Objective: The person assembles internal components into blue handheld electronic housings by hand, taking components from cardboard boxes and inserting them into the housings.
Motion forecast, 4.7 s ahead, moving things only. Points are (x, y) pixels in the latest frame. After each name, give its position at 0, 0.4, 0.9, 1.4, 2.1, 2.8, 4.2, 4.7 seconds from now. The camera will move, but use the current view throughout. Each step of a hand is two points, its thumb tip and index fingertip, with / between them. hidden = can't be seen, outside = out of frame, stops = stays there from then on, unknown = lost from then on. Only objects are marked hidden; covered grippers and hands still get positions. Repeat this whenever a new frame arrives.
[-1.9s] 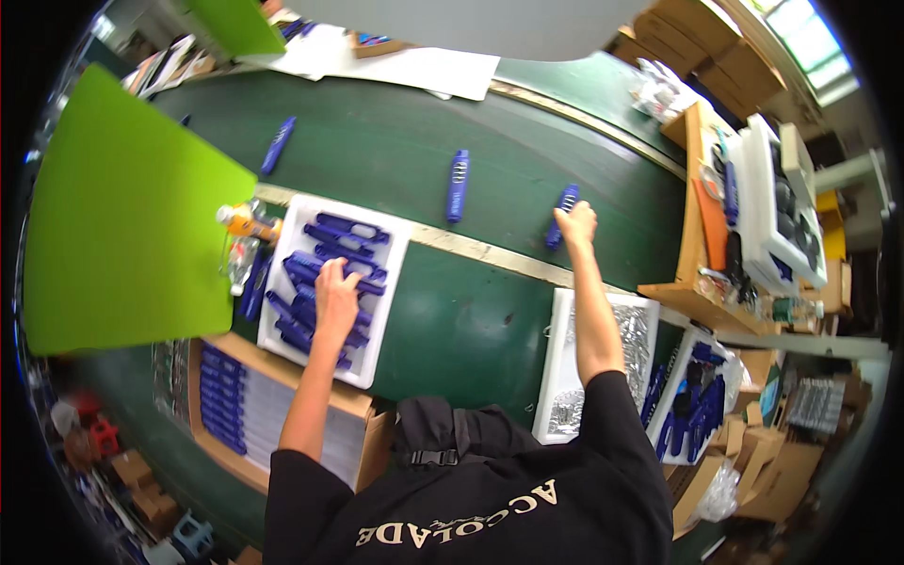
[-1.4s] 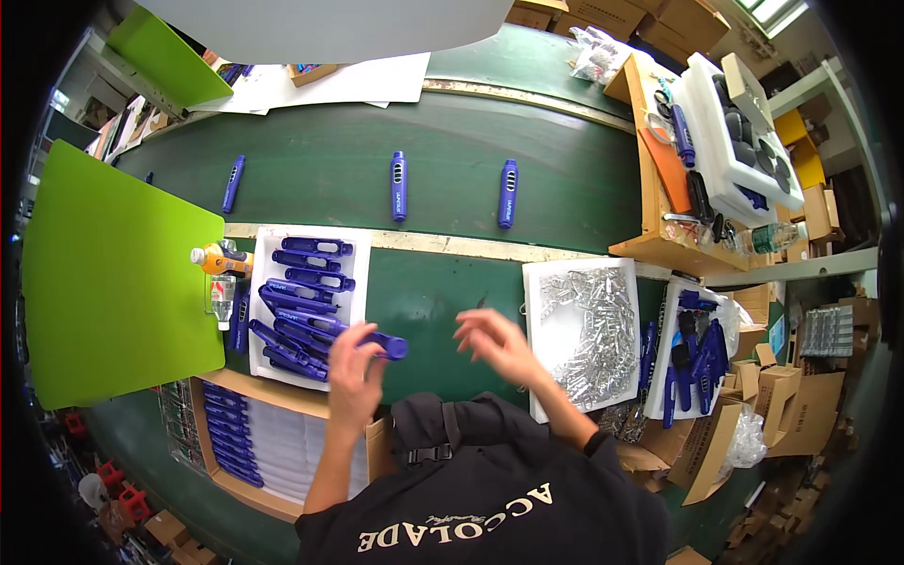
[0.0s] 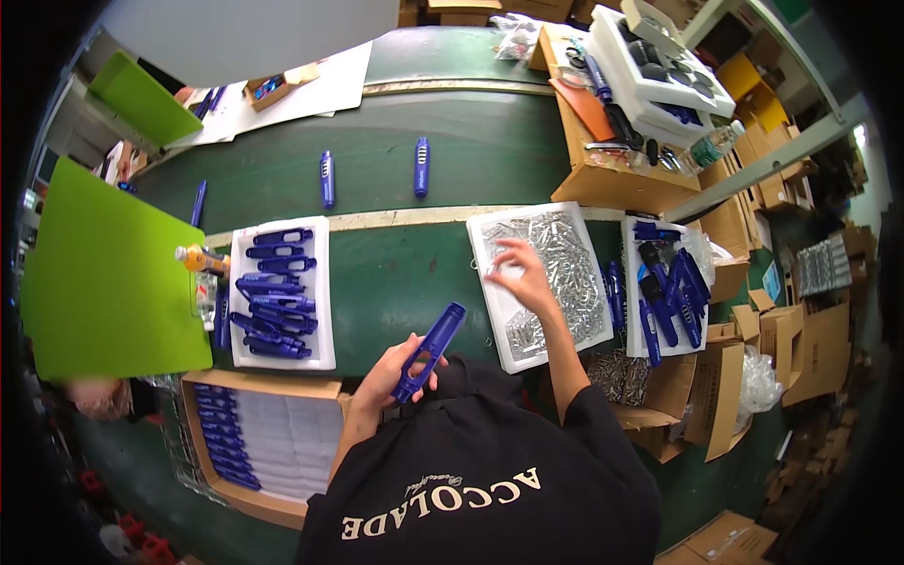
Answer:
blue plastic housing: (429, 352) (431, 320) (413, 330) (428, 336) (432, 329) (447, 308) (433, 296) (396, 265)
silver oval trim insert: (493, 270) (469, 314) (469, 319) (434, 324) (433, 319) hidden (432, 290) (395, 255)
left hand: (413, 333)/(441, 343) (401, 323)/(438, 324) (412, 325)/(419, 311) (433, 343)/(436, 322) (435, 328)/(441, 334) (450, 319)/(451, 303) (452, 338)/(436, 296) (428, 311)/(404, 275)
right hand: (490, 283)/(500, 271) (461, 323)/(470, 323) (477, 315)/(468, 309) (454, 309)/(452, 299) (448, 309)/(456, 285) (459, 297)/(458, 283) (458, 297)/(450, 284) (412, 295)/(426, 272)

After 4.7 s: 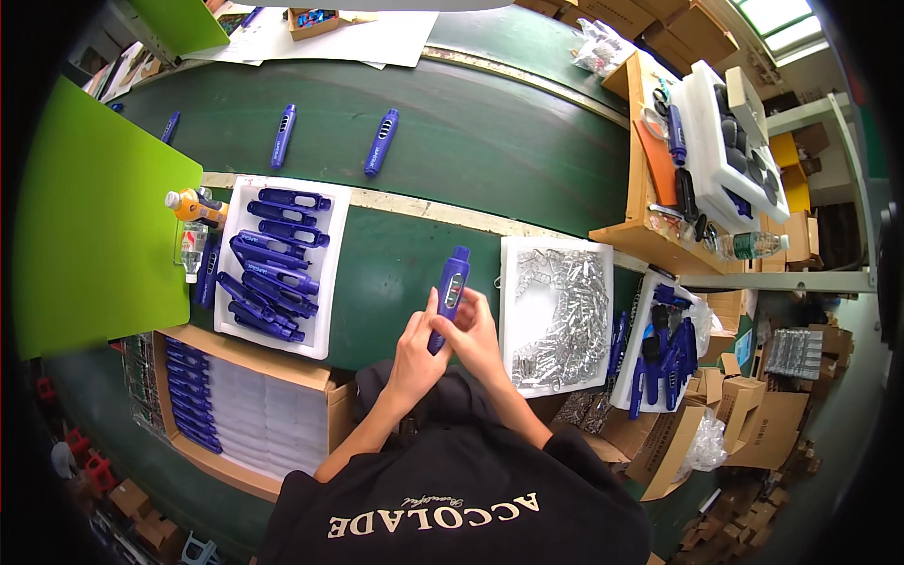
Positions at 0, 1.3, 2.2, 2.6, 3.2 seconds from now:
blue plastic housing: (448, 299) (479, 166) stops
blue plastic housing: hidden (270, 275) (460, 332) (471, 346) (486, 354)
silver oval trim insert: (452, 291) (484, 156) stops
silver oval trim insert: hidden (552, 289) (538, 345) (494, 363) (498, 361)
left hand: (453, 334)/(437, 290) (251, 300)/(247, 276) (448, 336)/(457, 331) (461, 355)/(467, 348) (471, 350)/(471, 358)
right hand: (440, 312)/(457, 287) (542, 293)/(549, 286) (527, 336)/(531, 321) (488, 340)/(496, 328) (487, 339)/(512, 328)

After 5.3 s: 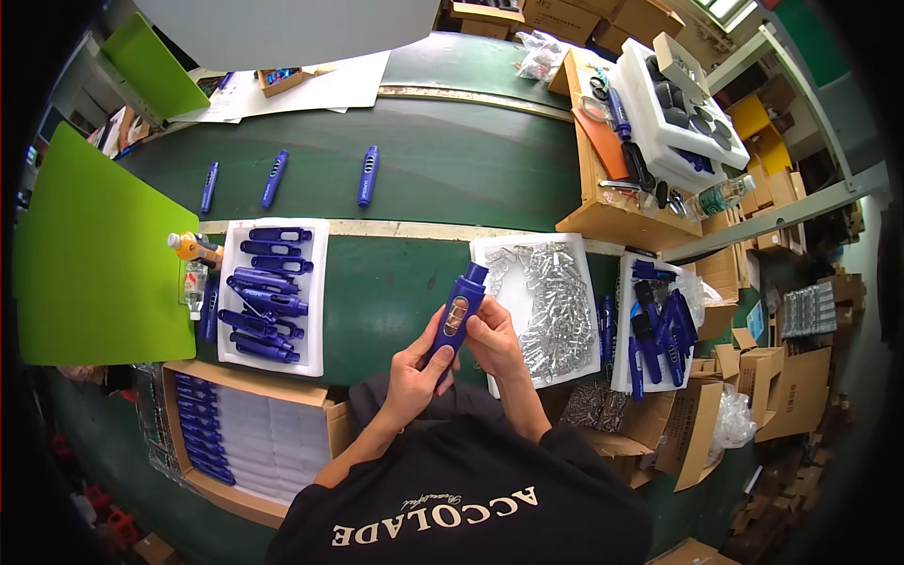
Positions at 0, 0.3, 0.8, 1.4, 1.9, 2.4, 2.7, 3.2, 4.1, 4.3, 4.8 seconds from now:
blue plastic housing: (455, 319) (417, 276) (439, 178) (421, 180) stops
blue plastic housing: hidden hidden hidden (247, 316) (259, 286) (427, 388) (420, 371) (422, 352) (448, 349) (453, 346) (461, 347)
silver oval trim insert: (456, 315) (421, 269) (443, 167) (424, 169) stops
silver oval trim insert: hidden hidden hidden hidden hidden hidden (511, 293) (452, 347) hidden hidden hidden
left hand: (453, 349)/(445, 307) (433, 317)/(417, 285) (301, 315)/(284, 288) (254, 316)/(255, 307) (267, 291)/(259, 287) (431, 392)/(436, 374) (419, 378)/(424, 352) (420, 372)/(428, 347) (441, 363)/(445, 367) (445, 362)/(448, 352) (449, 362)/(446, 337)
right hand: (474, 319)/(464, 302) (440, 293)/(442, 279) (449, 184)/(468, 180) (491, 240)/(493, 239) (540, 286)/(548, 283) (539, 259)/(548, 254) (515, 291)/(509, 284) (470, 336)/(468, 326) (454, 343)/(451, 324) (460, 342)/(455, 323) (465, 340)/(466, 325)

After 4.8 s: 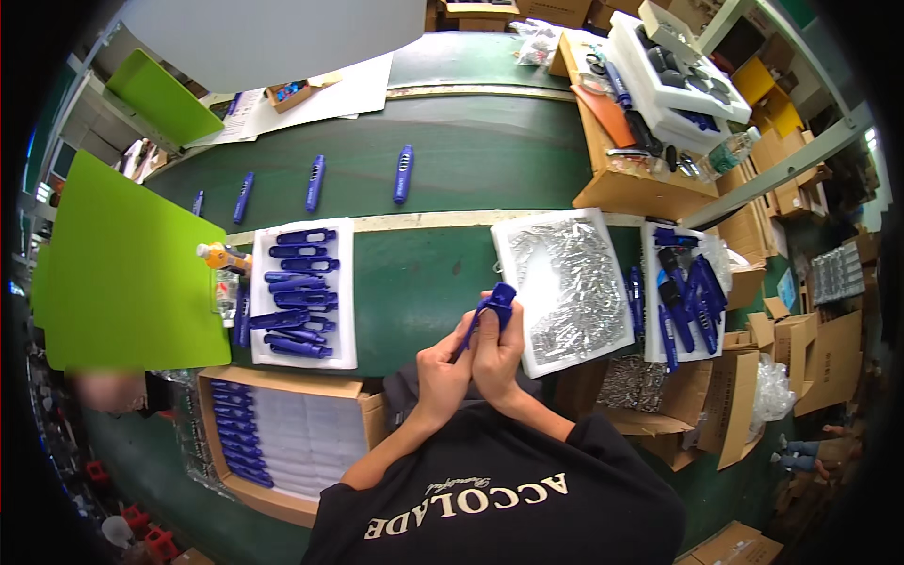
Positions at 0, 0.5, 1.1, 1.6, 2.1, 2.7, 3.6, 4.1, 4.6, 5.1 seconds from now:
blue plastic housing: (484, 319) (476, 302) (467, 309) (471, 322) (451, 303) (405, 235) (429, 164) stops
blue plastic housing: hidden hidden hidden hidden hidden hidden (259, 348) (404, 339) (422, 334) (444, 314)
silver oval trim insert: hidden hidden (467, 308) (470, 323) (453, 299) (405, 224) (430, 154) stops
left hand: (474, 336)/(470, 313) (466, 319)/(462, 302) (472, 345)/(455, 305) (475, 362)/(452, 309) (471, 344)/(443, 304) (409, 300)/(388, 276) (260, 345)/(259, 345) (402, 336)/(409, 324) (423, 336)/(426, 320) (469, 326)/(451, 302)
right hand: (487, 310)/(487, 297) (473, 297)/(467, 283) (491, 301)/(477, 295) (489, 327)/(474, 312) (478, 307)/(473, 298) (425, 253)/(440, 237) (534, 254)/(541, 248) (548, 260)/(560, 256) (547, 268)/(555, 264) (494, 338)/(485, 326)

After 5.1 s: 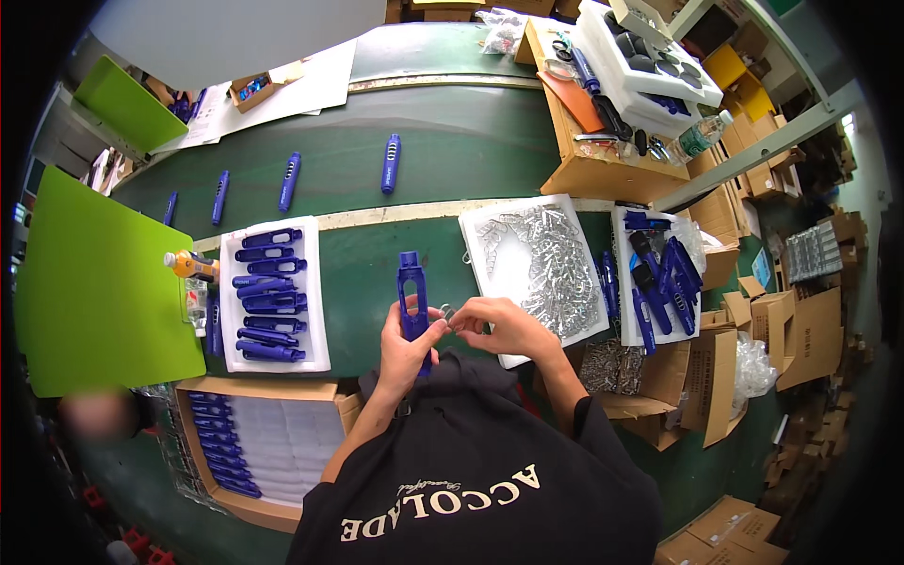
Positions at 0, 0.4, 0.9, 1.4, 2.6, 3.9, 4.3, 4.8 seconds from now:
blue plastic housing: (414, 309) (395, 308) (413, 308) (414, 310) (408, 300) (391, 150) (373, 157) (373, 157)
silver oval trim insert: (448, 316) (427, 313) (412, 306) (408, 297) (395, 299) (381, 136) (367, 146) (367, 146)
left hand: (439, 321)/(420, 297) (425, 316)/(407, 298) (426, 329)/(422, 312) (420, 316)/(431, 320) (434, 325)/(414, 291) (271, 362)/(269, 333) (266, 372)/(265, 354) (266, 368)/(260, 358)
right hand: (466, 332)/(456, 319) (451, 311)/(448, 304) (434, 306)/(416, 304) (424, 292)/(422, 278) (431, 301)/(428, 288) (415, 160)/(433, 146) (460, 210)/(469, 202) (539, 271)/(547, 265)

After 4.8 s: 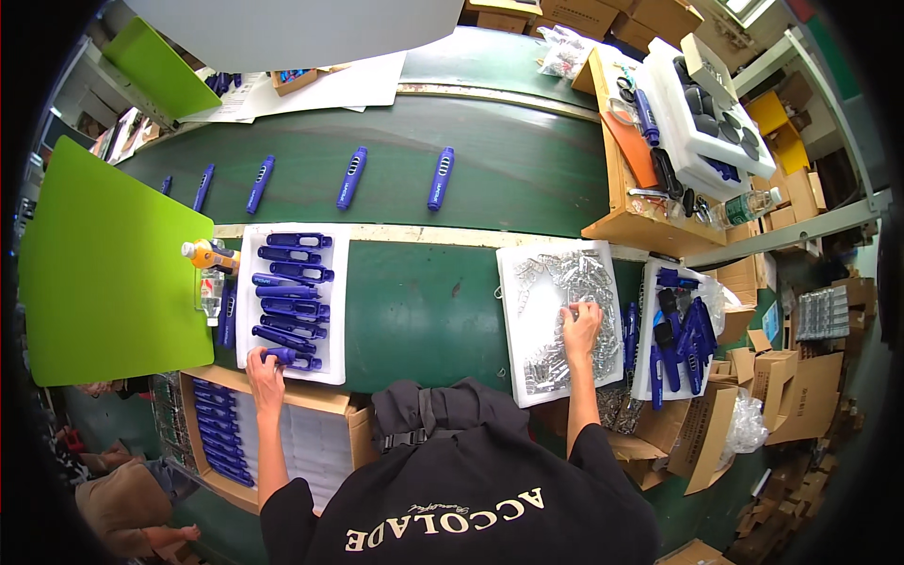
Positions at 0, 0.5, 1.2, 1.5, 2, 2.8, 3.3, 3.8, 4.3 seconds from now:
blue plastic housing: (288, 359) (400, 386) (442, 372) (444, 368) (452, 366) (462, 353) (467, 353) (475, 340) (463, 351)
silver oval trim insert: (572, 308) (516, 319) (475, 360) (451, 367) (452, 370) hidden hidden hidden (461, 346)
left hand: (278, 368)/(273, 358) (375, 367)/(395, 357) (440, 373)/(446, 346) (445, 386)/(453, 355) (454, 383)/(461, 363) (460, 360)/(467, 374) (462, 361)/(471, 365) (467, 360)/(472, 353) (472, 381)/(451, 332)
right hand: (565, 313)/(574, 308) (527, 324)/(525, 313) (490, 359)/(492, 346) (461, 362)/(463, 350) (455, 357)/(459, 349) (469, 343)/(459, 337) (472, 345)/(468, 330) (478, 331)/(473, 312) (473, 356)/(467, 330)

